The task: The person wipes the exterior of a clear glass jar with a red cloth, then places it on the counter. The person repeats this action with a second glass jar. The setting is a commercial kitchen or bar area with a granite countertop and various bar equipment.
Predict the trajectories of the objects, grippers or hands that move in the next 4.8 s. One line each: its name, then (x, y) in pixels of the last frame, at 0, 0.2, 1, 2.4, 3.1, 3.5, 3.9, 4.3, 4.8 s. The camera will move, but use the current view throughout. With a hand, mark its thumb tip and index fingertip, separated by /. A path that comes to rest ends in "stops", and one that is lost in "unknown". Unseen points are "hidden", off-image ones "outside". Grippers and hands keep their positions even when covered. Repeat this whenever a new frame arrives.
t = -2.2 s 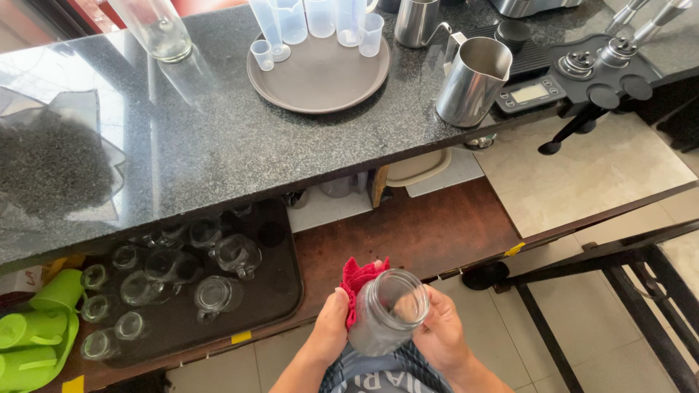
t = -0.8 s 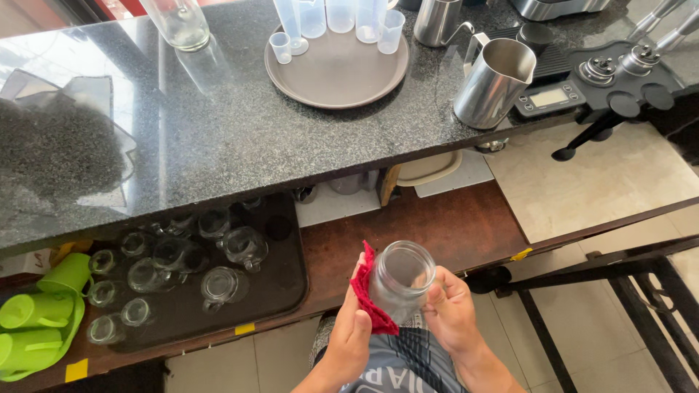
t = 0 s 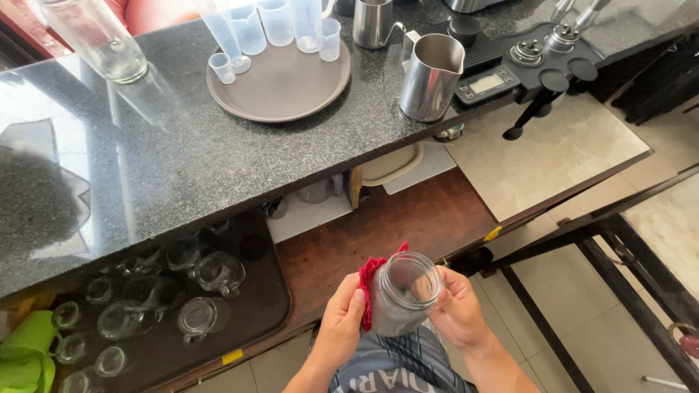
clear glass jar with handle: (404, 295) (407, 294) (407, 302) (417, 298) (406, 306) (406, 306) (408, 307) (415, 293) (411, 263)
red cloth: (370, 284) (378, 273) (388, 267) (378, 287) (376, 273) (377, 271) (379, 274) (379, 273) (387, 279)
left hand: (362, 289)/(377, 274) (368, 294)/(373, 265) (371, 290)/(387, 270) (372, 315)/(382, 290) (368, 297)/(383, 284) (368, 294)/(385, 294) (371, 295)/(384, 301) (377, 305)/(384, 270) (404, 336)/(370, 271)
right hand: (445, 294)/(433, 297) (448, 292)/(428, 286) (448, 297)/(436, 301) (460, 288)/(433, 279) (443, 294)/(433, 298) (441, 295)/(430, 302) (444, 291)/(434, 298) (454, 275)/(435, 283) (436, 267)/(421, 270)

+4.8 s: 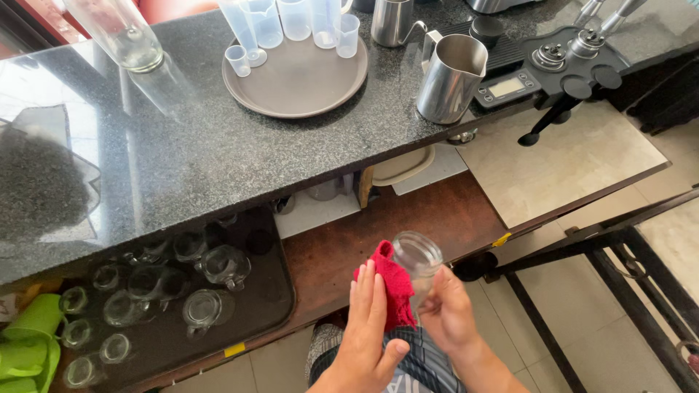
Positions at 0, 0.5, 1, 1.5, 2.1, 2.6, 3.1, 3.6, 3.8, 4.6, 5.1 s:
clear glass jar with handle: (416, 267) (407, 266) (388, 282) (384, 284) (378, 287) (381, 285) (365, 313) (374, 333) (370, 336) (372, 324) (397, 276)
red cloth: (393, 284) (383, 289) (354, 282) (349, 276) (353, 278) (353, 289) (345, 281) (367, 314) (358, 308) (370, 296) (355, 288)
left hand: (410, 343)/(377, 275) (413, 347)/(374, 284) (368, 310)/(345, 270) (358, 309)/(342, 272) (355, 322)/(342, 265) (360, 336)/(347, 276) (338, 323)/(334, 286) (365, 341)/(366, 329) (356, 325)/(354, 310) (359, 306)/(364, 294) (342, 303)/(353, 276)
right hand: (442, 274)/(427, 276) (434, 274)/(430, 286) (417, 286)/(421, 304) (415, 289)/(419, 303) (403, 294)/(412, 308) (408, 289)/(420, 304) (385, 319)/(411, 319) (378, 336)/(382, 324) (380, 343)/(397, 327) (390, 327)/(408, 319) (440, 273)/(420, 265)

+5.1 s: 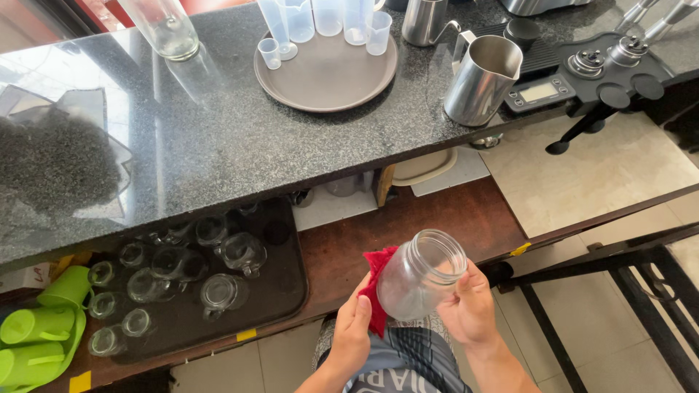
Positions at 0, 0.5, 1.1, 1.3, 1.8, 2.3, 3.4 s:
clear glass jar with handle: (421, 275) (396, 284) (375, 293) (375, 285) (380, 295) (370, 331) (291, 282)
red cloth: (377, 284) (363, 276) (344, 276) (340, 280) (349, 286) (331, 350) (246, 283)
left hand: (363, 297)/(375, 272) (347, 294)/(361, 268) (359, 344)/(332, 267) (371, 335)/(323, 275) (364, 327)/(339, 271) (346, 384)/(357, 308) (287, 307)/(259, 249)
right hand: (467, 276)/(445, 267) (438, 278)/(429, 283) (409, 291)/(405, 297) (410, 290)/(407, 295) (414, 306)/(406, 307) (390, 292)/(365, 294) (321, 259)/(327, 268)

